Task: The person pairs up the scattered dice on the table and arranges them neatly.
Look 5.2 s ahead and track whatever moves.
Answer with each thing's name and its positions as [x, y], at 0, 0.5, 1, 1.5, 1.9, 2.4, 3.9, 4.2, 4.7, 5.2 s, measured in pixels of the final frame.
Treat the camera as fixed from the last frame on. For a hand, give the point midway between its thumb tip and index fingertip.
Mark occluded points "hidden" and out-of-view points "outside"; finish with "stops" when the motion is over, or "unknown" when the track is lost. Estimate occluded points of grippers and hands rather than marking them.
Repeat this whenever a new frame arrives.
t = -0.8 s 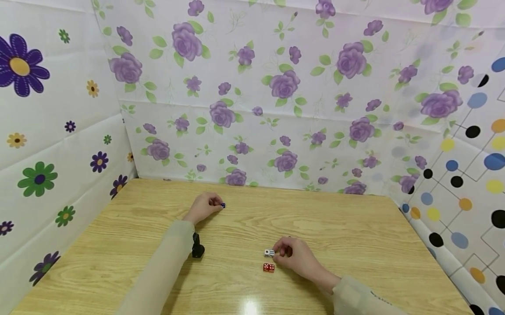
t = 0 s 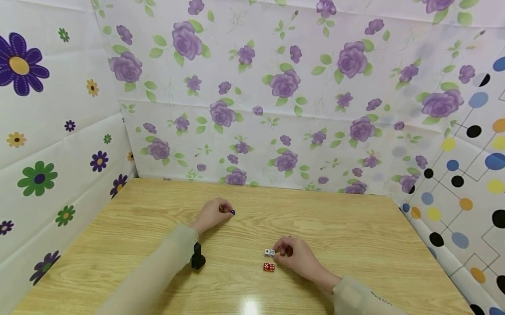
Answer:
small blue die: [233, 212] [248, 225] [264, 236] [267, 240] stops
left hand: [230, 212] [245, 224] [260, 234] [263, 239] stops

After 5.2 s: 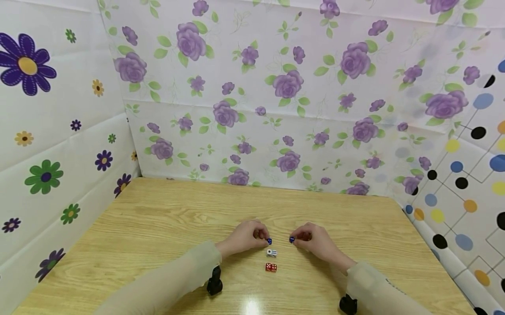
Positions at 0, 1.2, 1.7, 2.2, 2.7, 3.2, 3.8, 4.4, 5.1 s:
small blue die: [292, 239] [284, 240] [278, 240] [276, 241] stops
right hand: [288, 237] [281, 239] [275, 239] stops

